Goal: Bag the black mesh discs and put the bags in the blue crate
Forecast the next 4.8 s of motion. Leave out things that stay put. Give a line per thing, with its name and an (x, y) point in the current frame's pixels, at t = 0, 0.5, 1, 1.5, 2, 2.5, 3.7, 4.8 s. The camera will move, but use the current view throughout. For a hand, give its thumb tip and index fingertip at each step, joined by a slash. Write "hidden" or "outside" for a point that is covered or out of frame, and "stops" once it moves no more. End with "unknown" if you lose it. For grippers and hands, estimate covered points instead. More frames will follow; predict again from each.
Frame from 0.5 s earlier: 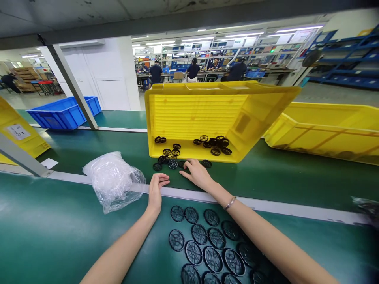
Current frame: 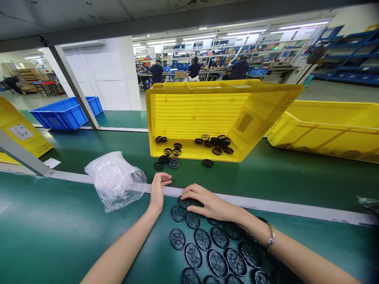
black mesh disc: (174, 163) (173, 163) (167, 208) (167, 208) (167, 208) hidden hidden hidden
black mesh disc: (158, 166) (158, 166) (158, 166) (163, 189) (165, 193) hidden (178, 210) (178, 210)
black mesh disc: (163, 159) (163, 159) (163, 159) (163, 159) (163, 159) (163, 159) (163, 161) (151, 220)
left hand: (160, 174)/(168, 177) (155, 174)/(162, 176) (142, 170)/(149, 172) (140, 169)/(147, 171) (141, 168)/(149, 171) stops
right hand: (190, 207)/(182, 201) (171, 169)/(173, 161) (159, 179)/(158, 172) (161, 183)/(159, 183) (164, 188)/(160, 189) (171, 239)/(156, 233) (162, 165)/(165, 158) (167, 164)/(168, 161)

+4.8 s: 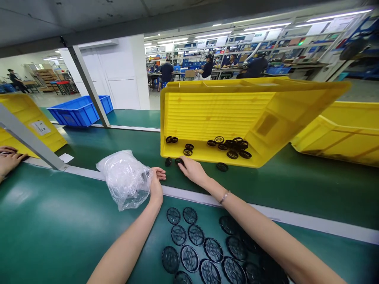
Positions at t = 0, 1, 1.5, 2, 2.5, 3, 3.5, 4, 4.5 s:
yellow plastic crate: (224, 124) (224, 124) (224, 124) (224, 124) (224, 124) (224, 124) (224, 124) (226, 123) (240, 136)
black mesh disc: (179, 162) (190, 219) (190, 219) hidden hidden hidden hidden hidden hidden
black mesh disc: (169, 162) (167, 170) (177, 207) (175, 219) stops
black mesh disc: (221, 166) (221, 166) (221, 166) (224, 167) (219, 218) (221, 229) stops
black mesh disc: hidden (188, 152) (188, 152) (188, 152) (188, 152) (188, 152) (198, 196) (203, 212) (203, 212)
black mesh disc: (189, 147) (189, 147) (189, 147) (189, 147) (189, 147) (189, 147) (189, 147) (189, 147) (185, 181)
left hand: (154, 167)/(161, 171) (150, 169)/(155, 170) (150, 168)/(157, 170) (152, 167)/(159, 170) (178, 174)/(181, 182) (179, 174)/(183, 183) (167, 162)/(163, 158) (167, 143)/(165, 141) (169, 161)/(164, 158)
right hand: (178, 165)/(178, 162) (167, 173)/(170, 174) (180, 208)/(170, 200) (221, 168)/(221, 164) (220, 214)/(213, 212) (189, 157)/(190, 152) (199, 189)/(193, 191) (200, 163)/(198, 159) (189, 175)/(185, 176)

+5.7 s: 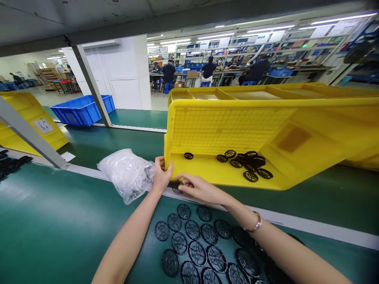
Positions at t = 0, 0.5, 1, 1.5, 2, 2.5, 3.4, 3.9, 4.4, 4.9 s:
black mesh disc: (188, 155) (189, 155) (181, 204) (205, 212) (205, 212) (205, 212) hidden hidden hidden hidden
black mesh disc: (177, 186) (170, 213) (170, 213) hidden hidden hidden hidden hidden hidden hidden
black mesh disc: (250, 176) (250, 176) (250, 176) (252, 176) (241, 208) (249, 236) hidden hidden hidden hidden
black mesh disc: (265, 174) (265, 174) (265, 174) (265, 174) (265, 174) (268, 173) (240, 229) hidden hidden hidden
black mesh disc: hidden hidden hidden hidden (241, 162) (241, 162) (240, 163) (233, 216) (231, 219) (231, 219)
black mesh disc: (222, 159) (222, 159) (222, 159) (222, 159) (222, 159) (222, 159) (222, 159) (222, 159) (223, 158) (217, 202)
right hand: (176, 184)/(174, 180) (187, 158)/(187, 156) (180, 205)/(176, 199) (246, 174)/(252, 174) (245, 218)/(242, 210) (266, 181)/(268, 178) (244, 167)/(244, 163) (236, 207)/(224, 206) (223, 158)/(223, 157) (222, 202)/(211, 200)

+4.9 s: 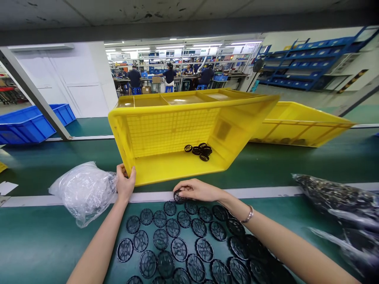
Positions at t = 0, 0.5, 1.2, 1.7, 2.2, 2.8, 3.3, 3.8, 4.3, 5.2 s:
yellow plastic crate: (179, 137) (176, 138) (176, 139) (176, 138) (174, 140) stops
black mesh disc: (179, 196) (181, 211) hidden hidden hidden hidden hidden hidden hidden hidden
black mesh disc: (204, 158) (204, 157) (218, 210) (218, 210) hidden hidden hidden hidden hidden hidden
black mesh disc: hidden hidden (208, 150) (206, 151) (243, 218) hidden hidden hidden hidden hidden
black mesh disc: hidden hidden (198, 151) (198, 151) (198, 151) (200, 159) (257, 209) hidden hidden hidden
black mesh disc: (188, 148) (188, 148) (188, 148) (188, 148) (188, 148) (188, 148) (188, 148) (190, 147) (236, 201) (240, 206)
right hand: (178, 195)/(174, 195) (199, 159)/(202, 158) (211, 183)/(210, 183) (203, 155)/(204, 155) (233, 194)/(228, 195) (197, 162)/(199, 154) (244, 195)/(245, 195) (187, 145)/(194, 142) (243, 200)/(236, 195) (206, 157)/(209, 156)

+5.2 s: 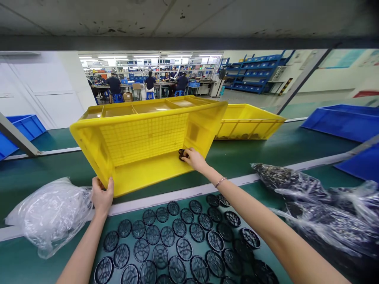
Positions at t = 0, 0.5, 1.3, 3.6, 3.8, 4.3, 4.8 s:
yellow plastic crate: (149, 146) (146, 147) (143, 147) (160, 149) stops
black mesh disc: (184, 155) (219, 174) (243, 201) hidden hidden hidden hidden
black mesh disc: hidden (190, 164) (207, 166) hidden hidden hidden hidden
right hand: (182, 158)/(185, 156) (221, 173)/(219, 171) (206, 167)/(206, 164) (292, 229)/(272, 218) (235, 247)/(220, 228) (63, 220)/(68, 207) (154, 186)/(152, 177)

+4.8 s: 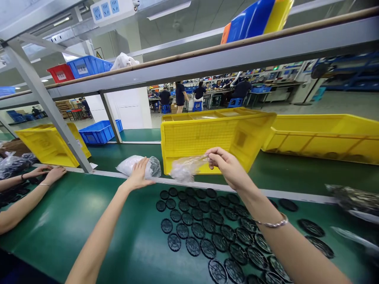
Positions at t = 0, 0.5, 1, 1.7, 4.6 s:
clear empty plastic bag: (187, 167) (242, 200) (255, 195) (205, 162) hidden
left hand: (155, 182)/(151, 159) (230, 169)/(230, 171) (208, 178)/(214, 155) (180, 148)/(172, 158) unknown
right hand: (206, 154)/(203, 156) (249, 206)/(234, 173) (300, 197)/(289, 207) outside/(376, 238) (309, 235)/(288, 215)

